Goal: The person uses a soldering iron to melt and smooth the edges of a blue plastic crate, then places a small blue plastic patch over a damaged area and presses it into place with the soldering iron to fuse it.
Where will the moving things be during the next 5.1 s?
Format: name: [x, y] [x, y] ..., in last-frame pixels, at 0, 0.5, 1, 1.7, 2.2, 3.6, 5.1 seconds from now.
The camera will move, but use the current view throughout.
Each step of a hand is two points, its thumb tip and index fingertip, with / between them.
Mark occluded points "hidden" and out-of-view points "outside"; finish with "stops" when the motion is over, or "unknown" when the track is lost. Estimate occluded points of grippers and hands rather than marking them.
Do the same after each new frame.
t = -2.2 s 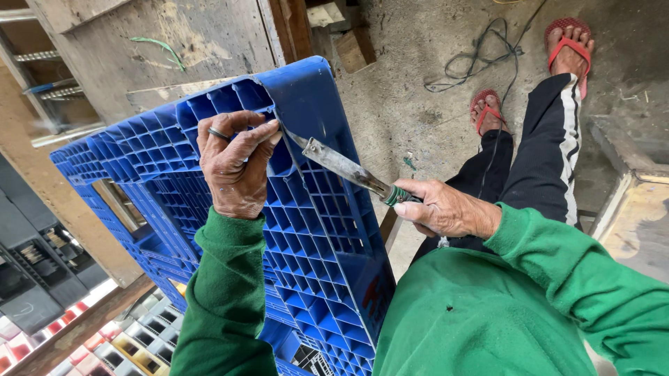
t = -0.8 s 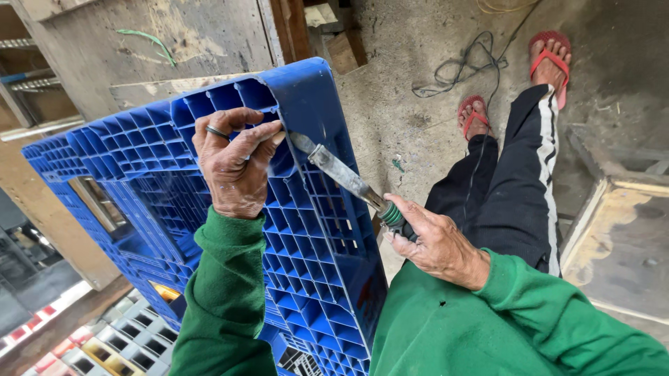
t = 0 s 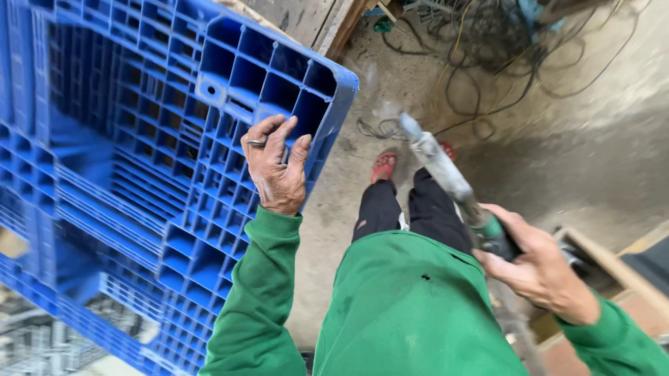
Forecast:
soldering iron with green and black handle: [468, 207] [524, 28] outside outside [467, 25] [498, 12] [496, 66]
left hand: [312, 140]/[295, 120] [332, 171]/[301, 153] [384, 170]/[354, 173] [451, 157]/[456, 154] [425, 186]/[377, 210] [441, 178]/[372, 211] [434, 185]/[369, 232]
right hand: [479, 256]/[481, 206] [597, 74]/[548, 5] outside outside outside/[457, 8] outside [497, 56]/[501, 39]

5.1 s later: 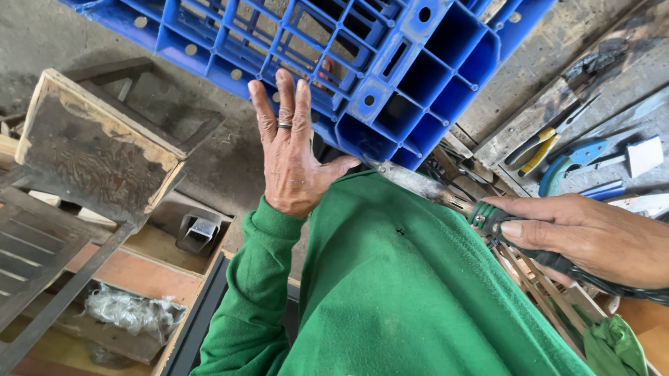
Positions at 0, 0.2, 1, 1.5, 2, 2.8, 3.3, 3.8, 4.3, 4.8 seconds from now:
soldering iron with green and black handle: [470, 211] [486, 217] outside hidden outside outside outside outside stops
left hand: [361, 157]/[299, 82] [363, 161]/[295, 84] [224, 74]/[187, 37] outside outside outside outside outside outside outside
right hand: [495, 227]/[481, 207] [506, 232]/[486, 209] [612, 154]/[596, 127] [513, 97]/[513, 64] [573, 97]/[584, 87] outside outside outside outside [647, 162]/[653, 142]

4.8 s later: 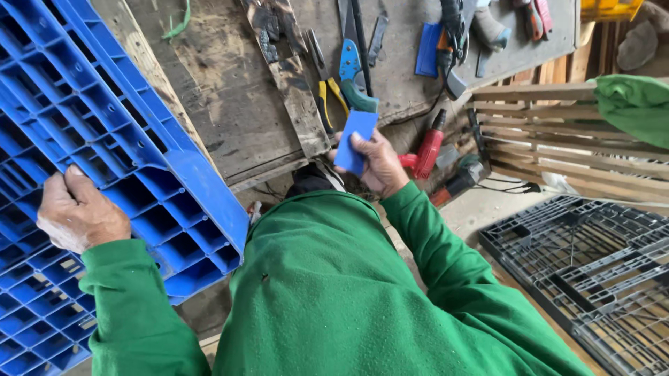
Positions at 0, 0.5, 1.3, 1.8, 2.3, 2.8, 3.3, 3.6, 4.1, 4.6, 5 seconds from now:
wide flat blue plastic patch: [355, 141] [430, 106] [408, 115] [409, 114] [402, 97] [393, 118] [392, 132] [387, 121] [369, 118] [310, 186] [322, 172]
narrow blue plastic patch: [429, 49] [429, 49] [429, 49] [429, 49] [429, 49] [366, 62] [338, 120] [339, 127] [359, 92] [380, 54] [380, 54]
left hand: [76, 176]/[90, 187] [81, 175]/[96, 191] [85, 182]/[100, 196] [83, 189]/[102, 203] [84, 188]/[100, 197] [86, 208]/[93, 221] [110, 220]/[115, 235] [120, 218]/[112, 225] [314, 214]/[296, 194] [290, 178]/[300, 177] [324, 158]/[325, 145]
right hand: [362, 132]/[357, 121] [434, 100]/[436, 88] [422, 113]/[427, 93] [421, 98]/[425, 79] [416, 61]/[420, 52] [385, 84]/[389, 55] [365, 123]/[366, 101] [345, 118]/[348, 103] [342, 114]/[345, 119] [317, 145]/[310, 150] [421, 62]/[421, 49]

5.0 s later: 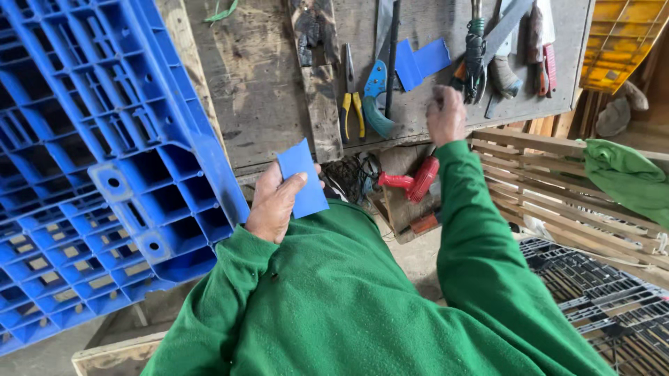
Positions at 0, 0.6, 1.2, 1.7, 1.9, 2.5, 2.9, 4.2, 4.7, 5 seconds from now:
wide flat blue plastic patch: [302, 180] [330, 115] stops
narrow blue plastic patch: [408, 66] [417, 57] [222, 298] [191, 289] [185, 290] [170, 294] [166, 296] [130, 256] [114, 270] [98, 284]
left hand: [304, 173]/[309, 158] [346, 151]/[329, 124] [225, 289]/[238, 278] [188, 279]/[209, 286] [187, 273]/[202, 285] [184, 278]/[195, 286] [159, 292]/[182, 296] [123, 263]/[132, 243] [114, 256]/[122, 238] [121, 274]/[107, 259]
right hand: [428, 98]/[431, 85] [409, 70]/[415, 70] [255, 282]/[263, 293] [222, 276]/[226, 293] [217, 275]/[219, 292] [216, 287]/[191, 266] [210, 277]/[187, 267] [172, 234]/[168, 235] [174, 241]/[146, 236] [151, 254]/[133, 248]

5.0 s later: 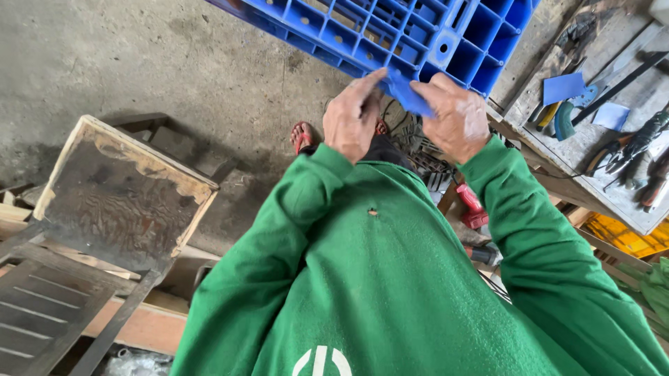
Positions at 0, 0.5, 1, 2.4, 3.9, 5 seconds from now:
narrow blue plastic patch: [409, 94] [482, 134] [438, 192] [400, 168] stops
left hand: [378, 99]/[383, 79] [409, 132]/[406, 108] [394, 146]/[395, 127] [385, 146]/[401, 153] [384, 145]/[398, 149] [402, 167]/[394, 163]
right hand: [421, 103]/[415, 87] [460, 146]/[453, 136] [433, 197]/[430, 178] [412, 161]/[405, 160] [411, 160]/[401, 157] [419, 161]/[408, 158]

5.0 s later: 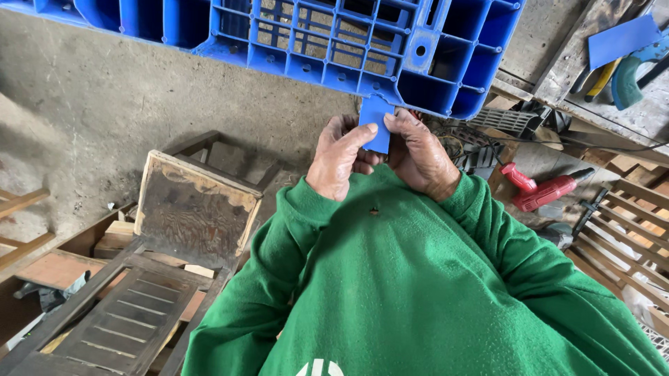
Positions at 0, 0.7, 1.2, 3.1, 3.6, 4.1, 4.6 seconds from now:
soldering iron with green and black handle: hidden hidden hidden hidden [558, 107] [526, 136] [481, 161]
narrow blue plastic patch: [375, 124] [378, 124] [378, 122] [345, 167] [338, 169] stops
left hand: [370, 123]/[368, 122] [380, 124]/[383, 108] [381, 123]/[387, 109] [345, 174]/[350, 160] [337, 177]/[342, 160] [336, 170]/[346, 158] [337, 170]/[350, 167]
right hand: [391, 114]/[380, 114] [395, 115]/[391, 116] [398, 111]/[395, 112] unknown

